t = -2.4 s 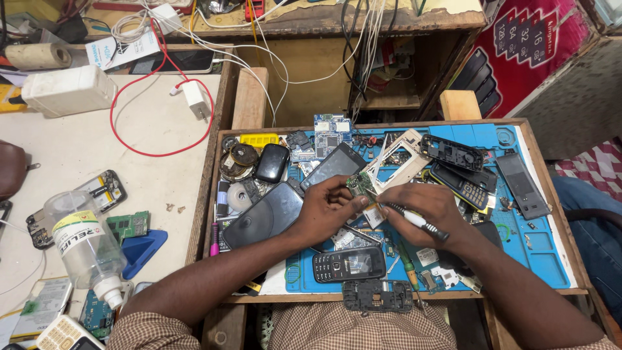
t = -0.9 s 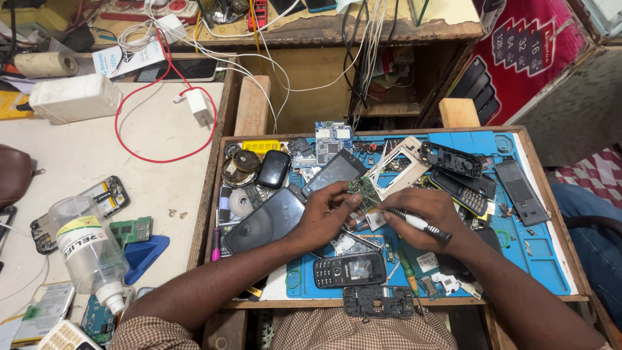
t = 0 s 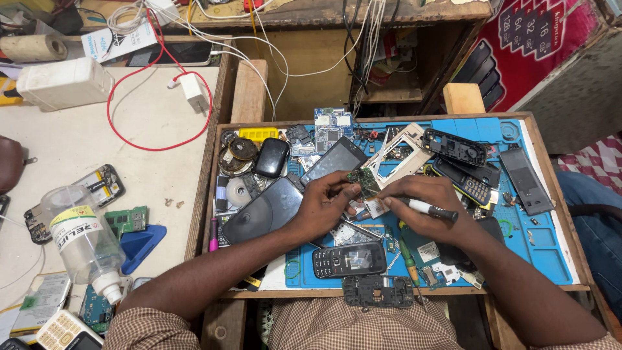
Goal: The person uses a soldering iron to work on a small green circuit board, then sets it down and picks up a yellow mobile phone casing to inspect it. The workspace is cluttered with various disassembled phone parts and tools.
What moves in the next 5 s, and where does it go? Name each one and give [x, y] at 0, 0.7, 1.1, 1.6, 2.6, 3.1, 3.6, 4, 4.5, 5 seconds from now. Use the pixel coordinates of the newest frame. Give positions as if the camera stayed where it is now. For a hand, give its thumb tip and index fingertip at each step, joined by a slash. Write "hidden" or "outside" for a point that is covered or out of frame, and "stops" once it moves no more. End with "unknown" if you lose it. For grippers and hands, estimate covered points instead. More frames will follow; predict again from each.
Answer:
small green circuit board: [363, 181] [363, 180] [365, 178] [359, 175] [350, 171] [352, 171] [354, 173] [350, 169] [350, 170] [354, 173]
black and white precision screwdriver: [419, 206] [424, 192] [434, 193] [422, 205] [400, 231] [401, 230] [403, 228] [402, 232] [403, 235] [413, 223]
left hand: [365, 184]/[370, 172] [365, 183]/[370, 176] [364, 177]/[369, 173] [355, 172]/[362, 169] [360, 169]/[359, 173] [360, 171]/[360, 176] [362, 176]/[358, 182] [356, 173]/[360, 176] [357, 170]/[360, 175] [359, 175]/[364, 174]
right hand: [389, 202]/[383, 195] [393, 192]/[383, 193] [399, 192]/[390, 192] [390, 201]/[384, 194] [386, 221]/[370, 204] [383, 221]/[372, 204] [380, 219]/[371, 205] [381, 223]/[369, 205] [380, 225]/[369, 204] [388, 209]/[380, 201]

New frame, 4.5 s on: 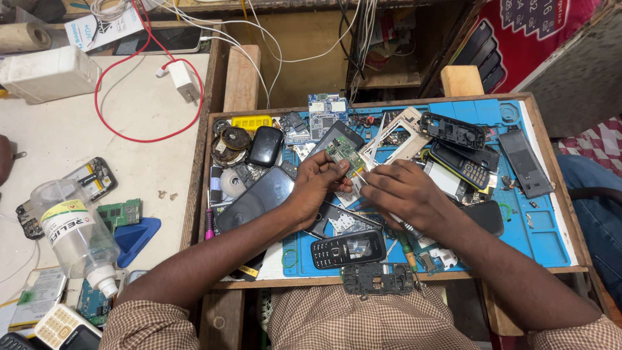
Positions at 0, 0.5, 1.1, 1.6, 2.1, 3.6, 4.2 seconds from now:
small green circuit board: [345, 156] [350, 159] [357, 164] [362, 168] [360, 168] [360, 170] [361, 198]
black and white precision screwdriver: [400, 221] [410, 209] [415, 201] [414, 198] [406, 191] [400, 202] [446, 166]
left hand: [352, 156]/[355, 160] [354, 161]/[360, 160] [355, 166]/[361, 173] [356, 176]/[360, 157] [351, 172]/[352, 149] [355, 173]/[359, 151] [363, 194]/[373, 180]
right hand: [377, 212]/[365, 190] [385, 195]/[376, 187] [384, 191]/[380, 180] [387, 189]/[381, 173] [377, 189]/[373, 167] [386, 192]/[371, 176] [415, 159]/[411, 170]

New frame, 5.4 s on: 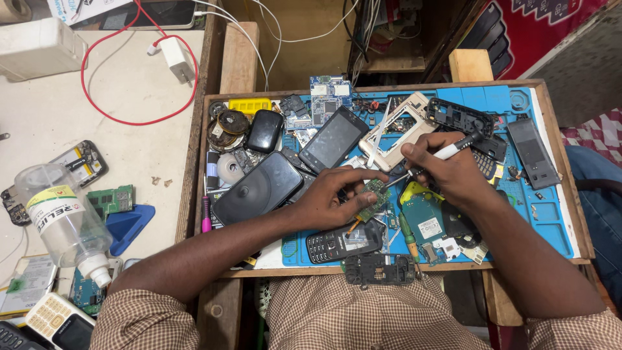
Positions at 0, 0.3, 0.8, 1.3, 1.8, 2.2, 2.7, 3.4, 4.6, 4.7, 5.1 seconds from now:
black and white precision screwdriver: [445, 153] [439, 155] [432, 155] [427, 140] [433, 147] [418, 140] [431, 143] [429, 144] [423, 143] stops
left hand: [376, 200]/[386, 179] [377, 207]/[388, 185] [376, 206]/[387, 186] [374, 194]/[380, 175] [372, 194]/[375, 178] [370, 191]/[370, 173] [371, 192]/[372, 178] [371, 192]/[372, 176] [368, 188]/[369, 176] stops
right hand: [406, 149]/[413, 168] [400, 152]/[411, 174] [393, 156]/[408, 179] [407, 163]/[405, 140] [398, 162]/[418, 166] [407, 166]/[403, 146] [399, 158]/[421, 170] [407, 174]/[406, 161] [401, 174]/[397, 157] stops

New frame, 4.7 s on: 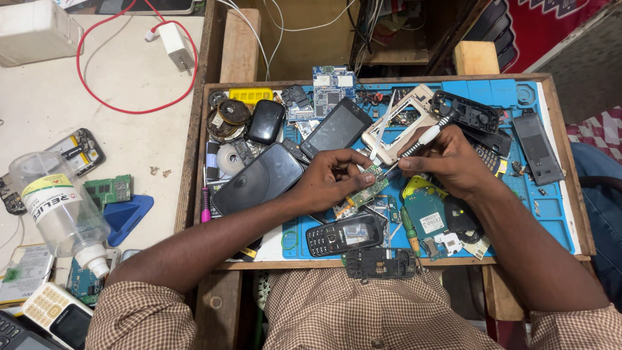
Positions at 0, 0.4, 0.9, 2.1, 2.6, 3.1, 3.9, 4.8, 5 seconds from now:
small green circuit board: [369, 185] [369, 186] [367, 187] [366, 168] [371, 157] [371, 164] [372, 183] [374, 199] [374, 201]
black and white precision screwdriver: [428, 136] [428, 137] [427, 135] [483, 109] [466, 104] [426, 133] hidden hidden hidden
black smartphone with exposed back: [336, 129] [336, 129] [336, 129] [336, 129] [336, 129] [336, 129] [336, 129] [324, 139] [334, 138]
left hand: [371, 181]/[372, 169] [370, 181]/[371, 169] [371, 182]/[370, 170] [363, 162]/[361, 149] [366, 167]/[365, 140] [367, 173]/[363, 128] [369, 185]/[386, 142] [364, 209]/[379, 191] [360, 210]/[378, 193]
right hand: [405, 166]/[400, 149] [403, 167]/[400, 152] [402, 161]/[400, 154] [460, 124]/[453, 124] [445, 121]/[439, 123] [414, 136]/[414, 110] [414, 144]/[415, 131] [348, 151]/[318, 105] [358, 151]/[338, 112]

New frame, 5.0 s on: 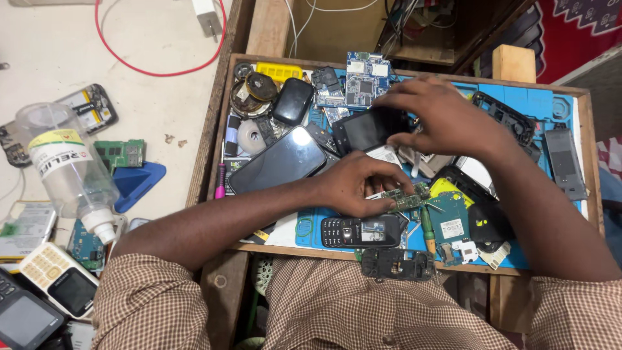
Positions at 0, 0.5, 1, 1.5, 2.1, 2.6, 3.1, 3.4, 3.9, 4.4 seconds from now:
small green circuit board: [403, 199] [403, 211] [411, 210] [414, 207] stops
black smartphone with exposed back: [369, 128] [373, 149] [397, 147] stops
beige phone frame: [445, 118] [443, 112] [451, 132] [468, 128] stops
black hollow phone housing: [503, 116] [503, 116] [500, 115] [572, 102] stops
yellow phone with black keypad face: [509, 166] [509, 166] [509, 166] [504, 149] [526, 138] [568, 145] stops
dark gray phone midframe: [397, 263] [403, 262] [411, 263] stops
black phone back cover: [491, 222] [491, 222] [491, 222] [491, 222] [491, 222] [491, 222] [508, 230] [509, 234] [510, 245] [510, 245]
left hand: [388, 206]/[408, 191] [387, 219]/[425, 205] [390, 217]/[428, 198] [396, 215]/[428, 190] stops
right hand: [391, 145]/[376, 101] [414, 162]/[401, 151] [477, 129]/[469, 103] [490, 174]/[492, 125] [516, 138]/[514, 108] [465, 175]/[475, 144] [457, 188]/[477, 153] [456, 187]/[480, 154] [458, 189]/[477, 153] [456, 192]/[477, 148]

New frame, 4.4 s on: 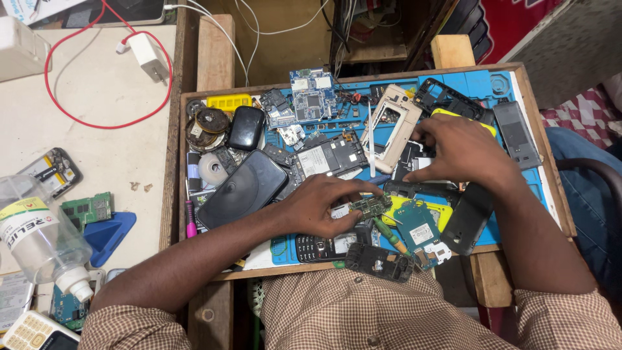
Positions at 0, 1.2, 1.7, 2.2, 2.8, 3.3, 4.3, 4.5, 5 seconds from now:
small green circuit board: [371, 206] [371, 201] [363, 158] [358, 155] [347, 151] [354, 160] [356, 165] stops
black and white phone battery: [421, 163] [433, 111] [431, 110] [428, 118] [385, 163] [367, 171] stops
left hand: [354, 217]/[377, 191] [358, 212]/[375, 174] [355, 177]/[358, 140] [356, 173]/[354, 140] [355, 166]/[340, 152] [354, 173]/[349, 161] [347, 179]/[350, 168] stops
right hand: [411, 184]/[423, 138] [451, 99]/[448, 85] [449, 109]/[444, 79] [435, 130]/[446, 104] [385, 164]/[380, 151] [372, 178]/[369, 159] [374, 182]/[375, 162] [374, 182]/[374, 163] [375, 177]/[377, 157]

